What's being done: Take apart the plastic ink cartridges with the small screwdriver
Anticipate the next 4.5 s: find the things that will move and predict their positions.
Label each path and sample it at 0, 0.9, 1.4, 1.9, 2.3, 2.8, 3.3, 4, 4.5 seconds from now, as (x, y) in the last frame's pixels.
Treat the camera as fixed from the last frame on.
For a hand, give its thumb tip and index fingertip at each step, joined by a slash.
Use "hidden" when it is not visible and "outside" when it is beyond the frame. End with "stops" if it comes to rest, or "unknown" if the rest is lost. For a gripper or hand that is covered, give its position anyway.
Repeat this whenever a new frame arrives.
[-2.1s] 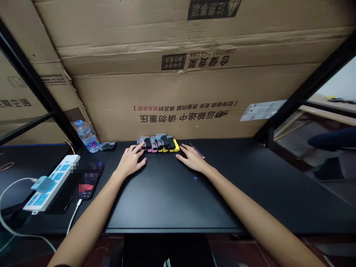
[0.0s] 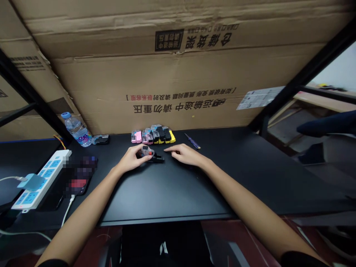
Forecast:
small purple screwdriver: (192, 141) (192, 141) (192, 141) (192, 141) (188, 140) (183, 138) (179, 137) (170, 151) (170, 150)
right hand: (174, 153)/(164, 153) (178, 150)/(177, 154) (165, 154)/(160, 151) (158, 158)/(158, 155) (179, 137)/(179, 135) (193, 136)/(188, 135) (171, 139)/(168, 138) (170, 155)/(167, 155) (167, 152)/(165, 154)

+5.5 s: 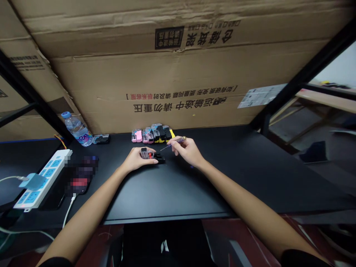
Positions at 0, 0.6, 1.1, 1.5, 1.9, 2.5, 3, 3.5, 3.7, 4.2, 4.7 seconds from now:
small purple screwdriver: (174, 143) (173, 151) (173, 152) (171, 150) (171, 150) (170, 152) (169, 152) (168, 152) (169, 148) (172, 151) (194, 135)
clear plastic ink cartridge: (148, 154) (149, 157) (148, 156) (149, 154) (150, 157) (135, 142) (151, 147) (151, 147) (151, 146) (150, 145) (136, 139)
black cartridge cover: (159, 158) (162, 160) (158, 153) (159, 150) (159, 151) (146, 143) (160, 151) (159, 151) (160, 152) (162, 150) (194, 140)
left hand: (158, 162)/(155, 153) (159, 165)/(159, 156) (156, 159)/(158, 150) (155, 155)/(157, 147) (156, 157)/(157, 148) (148, 146)/(139, 136) (155, 154)/(152, 146) (154, 151)/(153, 143) (153, 151)/(153, 144) (152, 151)/(152, 144) (140, 142)/(135, 132)
right hand: (169, 141)/(169, 145) (164, 150)/(164, 156) (164, 153)/(159, 155) (163, 148)/(160, 152) (164, 149)/(161, 153) (164, 151)/(162, 155) (160, 154)/(160, 152) (160, 154)/(160, 154) (162, 149)/(161, 152) (163, 150)/(165, 155) (188, 136)/(191, 140)

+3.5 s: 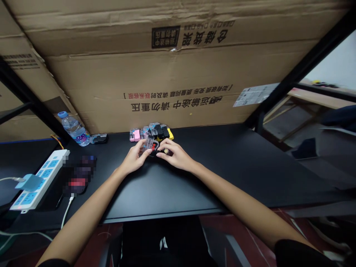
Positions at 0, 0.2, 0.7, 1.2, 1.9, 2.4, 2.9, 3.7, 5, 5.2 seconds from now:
small purple screwdriver: (165, 151) (167, 146) (170, 150) (191, 134) (175, 141) (163, 150) (166, 141) (174, 145) (173, 149) (172, 150)
clear plastic ink cartridge: (149, 146) (148, 145) (148, 144) (134, 138) (121, 139) (121, 140) stops
clear plastic ink cartridge: (159, 131) (159, 131) (159, 131) (159, 131) (159, 131) (159, 131) (157, 124) (147, 143) (149, 159) (149, 159)
black cartridge cover: (157, 150) (157, 150) (159, 149) (191, 139) (189, 139) stops
black cartridge cover: hidden hidden hidden hidden hidden hidden (164, 131) (158, 146) (161, 162) (160, 162)
left hand: (151, 150)/(151, 142) (151, 149)/(151, 143) (150, 150)/(150, 143) (138, 141)/(133, 132) (124, 139)/(120, 130) (121, 140)/(117, 131) (124, 145)/(123, 145) (146, 146)/(144, 141) (157, 170)/(156, 159) (158, 171)/(156, 160)
right hand: (158, 153)/(158, 152) (159, 148)/(159, 150) (160, 149)/(162, 154) (185, 135)/(188, 139) (172, 140)/(169, 141) (162, 149)/(159, 139) (166, 143)/(162, 133) (162, 148)/(166, 142) (159, 146)/(160, 155) (158, 147)/(159, 156)

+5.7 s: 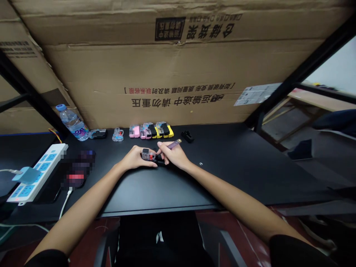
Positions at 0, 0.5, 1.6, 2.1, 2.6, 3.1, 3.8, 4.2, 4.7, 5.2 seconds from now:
small purple screwdriver: (171, 146) (173, 144) (171, 147) (175, 147) (170, 144) (173, 138) (163, 151) (162, 151) (163, 150) (165, 148)
clear plastic ink cartridge: (149, 154) (147, 152) (149, 154) (149, 150) (150, 149) (138, 138) (148, 140) (148, 142) (147, 140) (148, 143)
black cartridge cover: (160, 159) (159, 155) (159, 158) (158, 146) (154, 144) (151, 142) (154, 148) (154, 150) (154, 150) (162, 150)
left hand: (157, 167)/(156, 155) (156, 163)/(154, 152) (158, 165)/(157, 156) (156, 152)/(157, 144) (154, 151)/(156, 142) (148, 143)/(141, 129) (151, 143)/(150, 141) (151, 142)/(151, 142) (150, 143)/(150, 142) (153, 146)/(152, 144)
right hand: (156, 142)/(158, 153) (162, 135)/(160, 148) (154, 145)/(159, 159) (159, 138)/(158, 151) (157, 138)/(157, 148) (169, 136)/(164, 138) (153, 153)/(155, 152) (154, 152)/(154, 151) (155, 150)/(154, 148) (158, 146)/(158, 150)

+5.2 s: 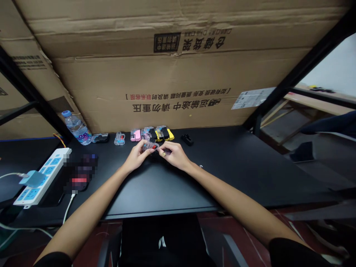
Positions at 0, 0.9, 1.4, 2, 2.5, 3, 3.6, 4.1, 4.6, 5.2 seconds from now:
small purple screwdriver: (165, 151) (182, 136) (187, 137) (187, 136) (167, 148) (171, 146) (168, 156) (169, 148) (177, 143) (170, 149)
clear plastic ink cartridge: (150, 147) (124, 133) (122, 135) (116, 137) (113, 136) stops
clear ink cartridge with black cover: (165, 133) (165, 133) (165, 133) (165, 133) (164, 133) (165, 129) (148, 148) (146, 140) (147, 158) (149, 159)
black cartridge cover: (163, 153) (181, 140) stops
left hand: (154, 150)/(153, 147) (130, 134)/(125, 132) (125, 133)/(122, 130) (124, 135)/(121, 130) (122, 142)/(128, 142) (127, 146)/(128, 136) (153, 154)/(153, 146) (147, 144)/(147, 141) (155, 167)/(147, 158) (156, 169)/(152, 159)
right hand: (158, 149)/(159, 153) (178, 137)/(179, 139) (184, 137)/(186, 139) (185, 136)/(187, 138) (168, 147)/(166, 144) (171, 141)/(166, 136) (158, 153)/(156, 153) (158, 150)/(168, 148) (169, 139)/(163, 146) (162, 148)/(161, 153)

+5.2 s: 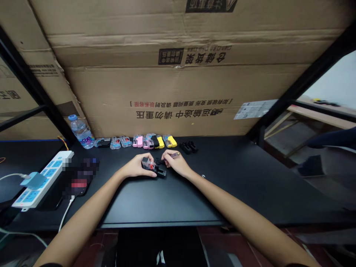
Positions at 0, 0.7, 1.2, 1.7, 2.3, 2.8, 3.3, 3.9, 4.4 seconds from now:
left hand: (156, 176)/(153, 166) (159, 170)/(158, 161) (159, 171)/(158, 161) (159, 170)/(158, 160) (161, 171)/(160, 162) (161, 173)/(160, 164) (163, 171)/(161, 162) (161, 175)/(161, 165) (163, 171)/(161, 162)
right hand: (163, 155)/(163, 160) (163, 148)/(162, 158) (163, 147)/(162, 157) (161, 147)/(160, 158) (164, 144)/(161, 158) (159, 148)/(161, 162) (162, 145)/(162, 160) (158, 150)/(162, 164) (164, 146)/(163, 161)

